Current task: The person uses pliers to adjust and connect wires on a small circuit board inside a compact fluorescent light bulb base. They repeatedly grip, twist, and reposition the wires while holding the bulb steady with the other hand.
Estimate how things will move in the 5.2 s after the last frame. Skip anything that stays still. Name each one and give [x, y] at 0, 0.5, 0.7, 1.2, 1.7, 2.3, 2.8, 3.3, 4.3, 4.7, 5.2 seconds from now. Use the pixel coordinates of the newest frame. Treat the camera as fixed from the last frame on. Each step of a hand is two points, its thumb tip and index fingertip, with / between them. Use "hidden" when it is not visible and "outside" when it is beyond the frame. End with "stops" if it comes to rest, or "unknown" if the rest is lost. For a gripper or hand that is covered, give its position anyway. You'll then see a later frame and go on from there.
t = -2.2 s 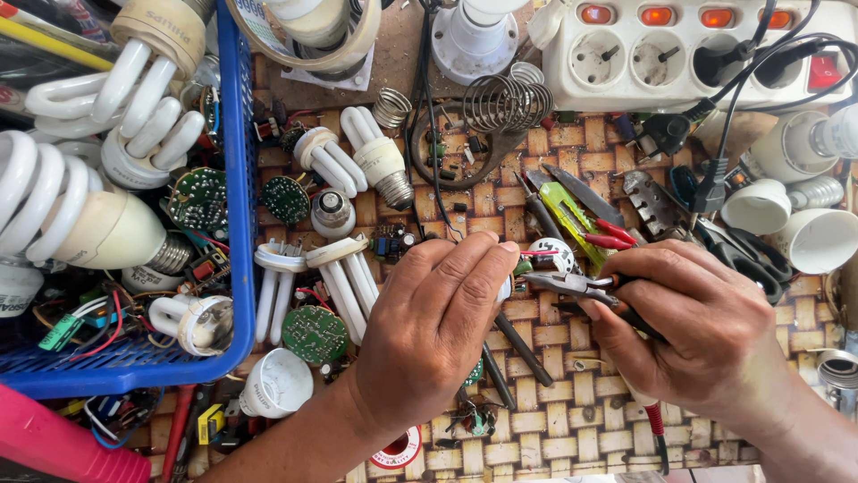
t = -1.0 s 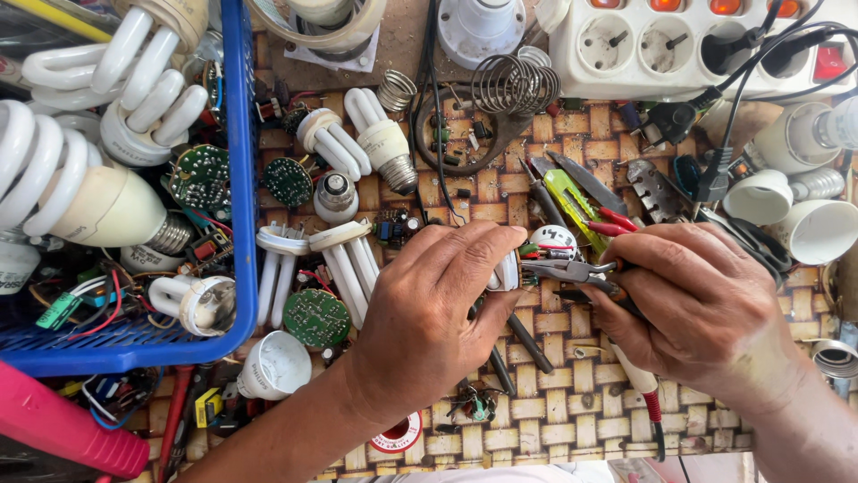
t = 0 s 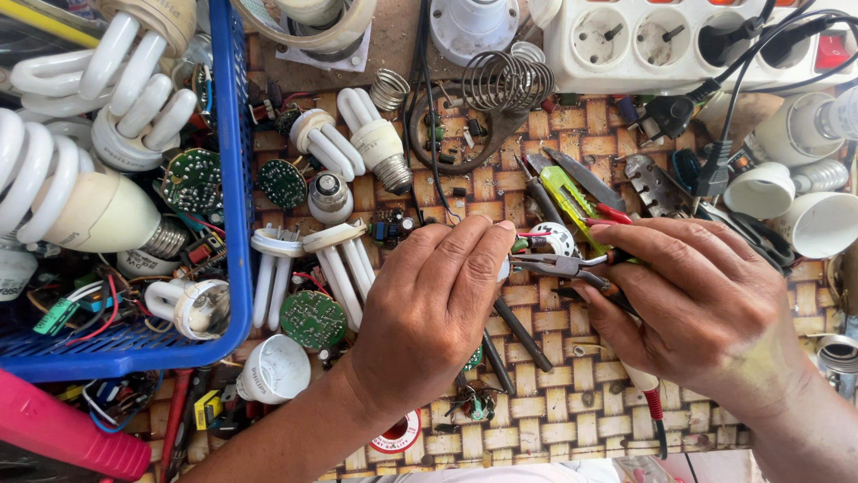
left hand: [507, 258]/[504, 224] [506, 258]/[507, 224] [504, 259]/[507, 223] [505, 260]/[502, 226] [499, 266]/[488, 224] stops
right hand: [585, 283]/[610, 277] [588, 285]/[614, 281] [587, 286]/[617, 284] [586, 288]/[625, 297] [577, 290]/[610, 305] [579, 281]/[606, 290] [582, 283]/[621, 298] [583, 286]/[609, 293] [579, 287]/[605, 291] [586, 290]/[627, 308] [575, 301]/[618, 307]

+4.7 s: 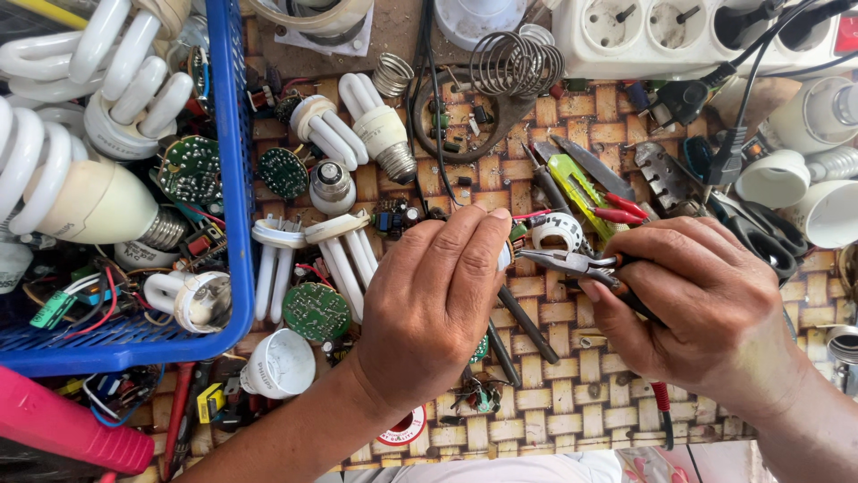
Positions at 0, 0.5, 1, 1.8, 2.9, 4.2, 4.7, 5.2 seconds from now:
needle-nose pliers: [578, 263] [570, 273] [582, 258] [580, 259] [579, 273] [576, 259] [579, 251] [596, 250]
CFL bulb with exposed circuit board: [507, 250] [501, 250] [506, 250] [506, 250] [509, 255] [496, 253] [494, 251] [509, 267]
left hand: [512, 257]/[503, 214] [511, 257]/[497, 214] [505, 252]/[502, 216] [504, 244]/[506, 216] [514, 265]/[503, 222] [505, 255]/[503, 217] [515, 269]/[507, 217] [540, 300]/[537, 238]
right hand: [595, 282]/[637, 300] [583, 294]/[627, 299] [599, 276]/[611, 273] [596, 275]/[612, 279] [587, 296]/[591, 329] [589, 278]/[635, 292] [609, 256]/[645, 269] [650, 225]/[656, 236]

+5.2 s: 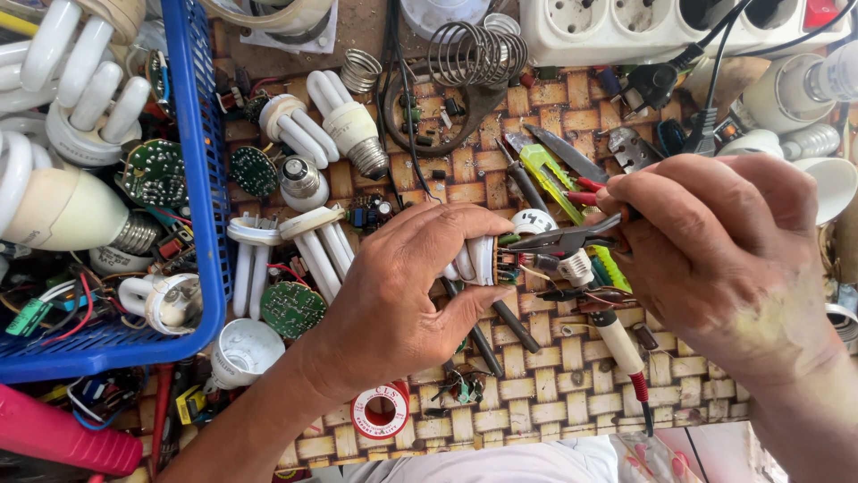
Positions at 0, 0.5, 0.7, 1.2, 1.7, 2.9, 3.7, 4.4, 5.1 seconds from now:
needle-nose pliers: [568, 239] [575, 242] [566, 245] [571, 250] [570, 253] [566, 247] [559, 250] [635, 185] [657, 167]
CFL bulb with exposed circuit board: [480, 259] [482, 262] [485, 263] [490, 262] [489, 264] [493, 253] [479, 256] [403, 210] [456, 231]
yellow-green utility knife: [550, 177] [550, 177] [550, 177] [550, 177] [550, 177] [550, 177] [550, 177] [562, 192] [604, 162]
pair of red alligator clips: [586, 193] [586, 193] [586, 193] [586, 193] [586, 193] [586, 193] [586, 193] [586, 193] [630, 174]
dark gray metal blade: [566, 153] [566, 153] [566, 153] [566, 153] [566, 153] [566, 153] [566, 153] [566, 153] [607, 113]
left hand: [513, 291]/[504, 228] [509, 295]/[507, 228] [502, 278]/[510, 225] [500, 269]/[507, 221] [508, 287]/[511, 226] [492, 251]/[502, 214] [498, 270]/[493, 223] [449, 211]/[402, 167] [476, 238]/[468, 194]
right hand: [619, 212]/[627, 222] [624, 199]/[641, 240] [597, 244]/[616, 237] [590, 263]/[629, 258] [599, 253]/[633, 251] [576, 260]/[598, 240] [589, 265]/[598, 238] [614, 246]/[671, 226] [611, 235]/[682, 229]

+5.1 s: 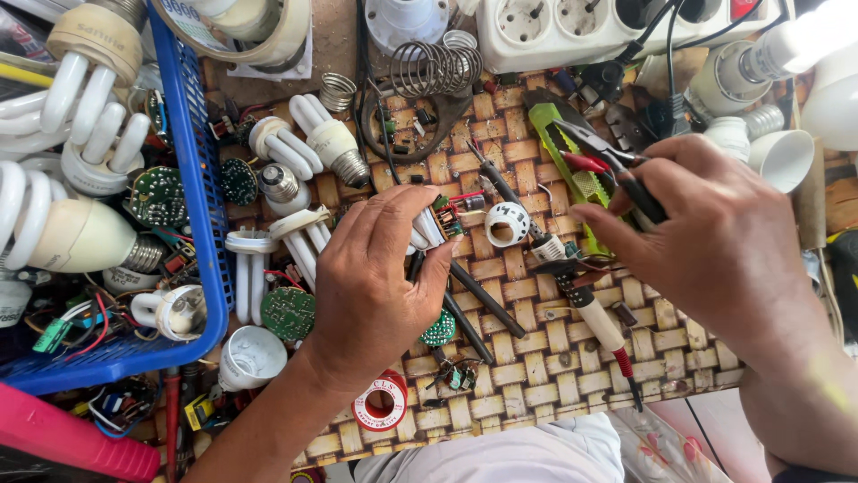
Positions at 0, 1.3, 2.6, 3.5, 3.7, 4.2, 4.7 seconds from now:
needle-nose pliers: [610, 154] [577, 225] [515, 182] [537, 204] [528, 217] [521, 223] [524, 227]
CFL bulb with exposed circuit board: [429, 227] [388, 239] [384, 223] [411, 223] [413, 221] [426, 228] [428, 225]
soldering iron with cream and red handle: [598, 319] [598, 319] [524, 245] [502, 262] stops
left hand: [449, 232]/[434, 192] [433, 245]/[383, 202] [427, 223]/[379, 187] [439, 223]/[407, 186] [447, 221]/[405, 182] [457, 230]/[420, 189] [456, 230]/[420, 187]
right hand: [576, 220]/[640, 208] [557, 283]/[595, 253] [506, 239]/[547, 218] [548, 225]/[560, 211] [538, 232]/[555, 221] [531, 238]/[547, 226] [531, 243]/[565, 238]

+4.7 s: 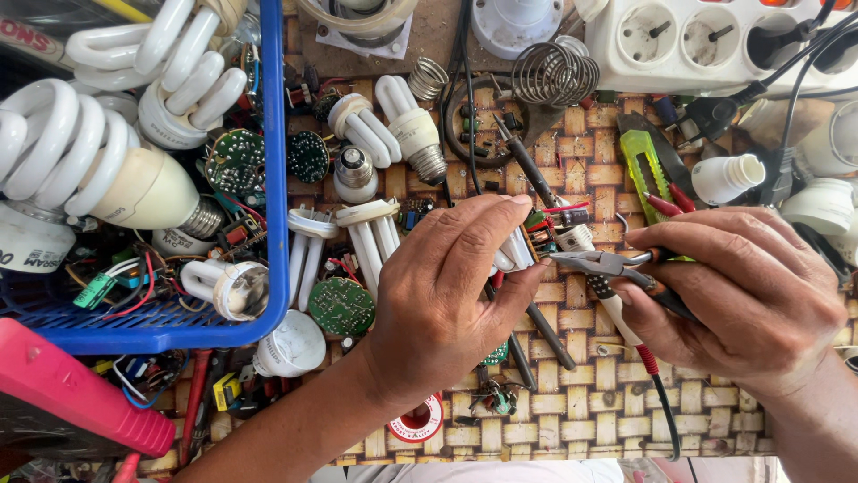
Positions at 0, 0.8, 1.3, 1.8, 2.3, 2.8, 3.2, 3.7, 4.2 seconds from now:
needle-nose pliers: [611, 264] [611, 265] [619, 270] [617, 265] [615, 258] [604, 255] [593, 251] stops
left hand: [545, 257]/[520, 205] [547, 258]/[524, 207] [546, 264]/[537, 219] [544, 260]/[532, 213] [538, 259]/[533, 217] [545, 264]/[537, 215] [529, 256]/[522, 211] [524, 256]/[512, 208] [537, 254]/[520, 210]
right hand: [621, 283]/[653, 283] [624, 283]/[648, 279] [634, 290]/[664, 292] [632, 286]/[667, 288] [629, 281]/[667, 285] [617, 276]/[661, 287] [607, 268]/[659, 289] [599, 281]/[651, 299] [608, 280]/[645, 282]

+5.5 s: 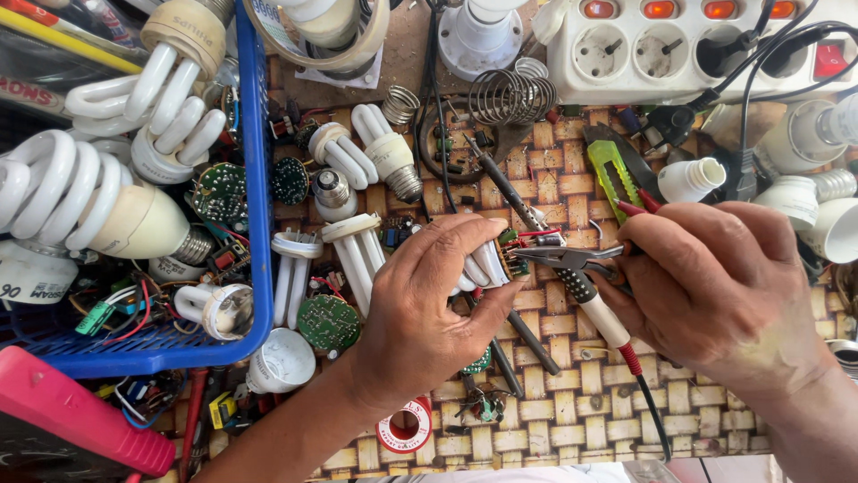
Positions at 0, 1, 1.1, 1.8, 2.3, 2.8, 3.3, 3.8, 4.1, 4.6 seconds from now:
needle-nose pliers: [575, 258] [606, 247] [588, 256] [579, 264] [577, 268] [568, 270] [571, 263] [560, 273] stops
left hand: [517, 278]/[496, 225] [518, 284]/[508, 239] [516, 276]/[500, 234] [514, 276]/[501, 232] [514, 272]/[499, 232] [499, 254]/[499, 227] [510, 262]/[489, 222] stops
right hand: [590, 263]/[636, 264] [615, 263]/[640, 256] [599, 273]/[628, 268] [587, 278]/[603, 268] [589, 280]/[610, 276] [582, 289]/[603, 298] [583, 282]/[589, 280] [576, 301]/[587, 308] [578, 306]/[565, 298] [580, 303]/[589, 309]

